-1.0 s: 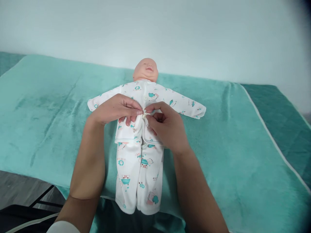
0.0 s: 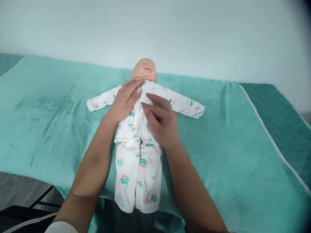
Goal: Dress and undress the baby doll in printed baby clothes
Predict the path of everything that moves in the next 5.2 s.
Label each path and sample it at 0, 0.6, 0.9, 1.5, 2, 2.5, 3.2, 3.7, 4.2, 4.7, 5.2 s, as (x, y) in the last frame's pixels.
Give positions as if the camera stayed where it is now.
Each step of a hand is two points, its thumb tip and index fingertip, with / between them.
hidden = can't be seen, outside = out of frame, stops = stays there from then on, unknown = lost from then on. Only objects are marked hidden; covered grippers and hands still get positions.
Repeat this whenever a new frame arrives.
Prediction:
left hand: (143, 89)/(148, 82) (144, 91)/(148, 82) (144, 91)/(147, 83) (144, 90)/(146, 84) (144, 90)/(146, 84) (139, 88)/(142, 83) (99, 108)/(95, 97) (87, 106)/(84, 93) (86, 107)/(85, 95) (107, 146)/(106, 134) (124, 199)/(121, 186)
right hand: (146, 109)/(139, 104) (145, 96)/(144, 84) (144, 91)/(141, 87) (146, 91)/(144, 86) (146, 92)/(142, 85) (153, 90)/(152, 85) (186, 108)/(187, 103) (195, 112)/(197, 109) (195, 113)/(199, 105) (160, 155)/(158, 143) (145, 206)/(153, 200)

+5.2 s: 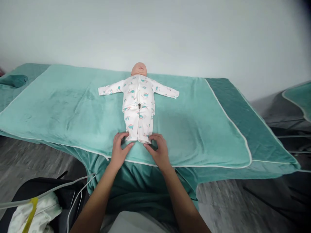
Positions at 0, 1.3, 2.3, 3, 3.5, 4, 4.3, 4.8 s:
white baby shirt with teal print: (139, 91) (139, 91) (140, 90) (141, 89) (141, 89) (140, 90) (142, 85) (142, 85)
left hand: (132, 141)/(129, 135) (132, 138)/(129, 128) (134, 107)/(136, 100) (139, 100)/(138, 103) (138, 99)/(136, 100) (128, 94)/(126, 94) (132, 89)/(131, 87) (128, 92)/(128, 89)
right hand: (145, 143)/(149, 140) (148, 137)/(146, 128) (153, 112)/(152, 107) (153, 113)/(153, 108) (157, 115)/(156, 112) unknown

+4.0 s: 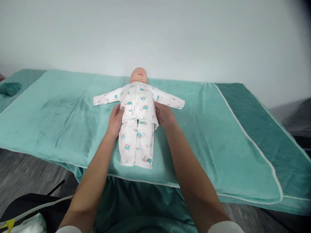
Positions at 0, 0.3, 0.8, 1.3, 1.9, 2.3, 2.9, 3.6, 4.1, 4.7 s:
white baby shirt with teal print: (138, 102) (140, 97) stops
left hand: (124, 107)/(122, 105) (129, 101)/(128, 97) (124, 103)/(125, 99) (121, 116)/(125, 109) (115, 134)/(119, 131) (112, 147)/(115, 146) (109, 144)/(110, 143) (107, 143)/(107, 143) (107, 139)/(108, 137) (107, 109)/(106, 101)

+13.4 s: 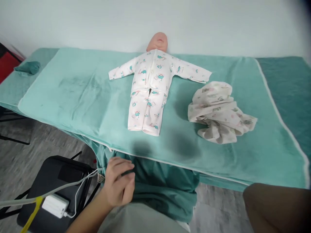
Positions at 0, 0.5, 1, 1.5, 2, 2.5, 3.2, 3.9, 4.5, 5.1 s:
left hand: (128, 175)/(132, 179) (146, 56)/(152, 51) (151, 51)/(157, 50) (150, 53)/(158, 49) (150, 54)/(158, 52) (151, 53)/(157, 52) (148, 61)/(152, 60) (148, 60)/(151, 60) (149, 64)/(150, 61) (149, 65)/(151, 61)

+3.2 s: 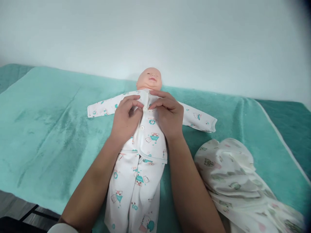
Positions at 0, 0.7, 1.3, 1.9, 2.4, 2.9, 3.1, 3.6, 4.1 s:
left hand: (139, 109)/(144, 108) (139, 108)/(143, 109) (141, 111)/(142, 109) (140, 114)/(142, 111) (141, 115)/(142, 112) (141, 114)/(142, 112) (142, 113)/(142, 112) (146, 112)/(142, 112) (144, 107)/(141, 116)
right hand: (159, 107)/(150, 111) (156, 108)/(146, 110) (154, 103)/(146, 110) (152, 107)/(143, 106) (148, 109)/(145, 107) (148, 108)/(147, 108) (148, 108)/(147, 109) (145, 110)/(147, 112) (149, 106)/(148, 114)

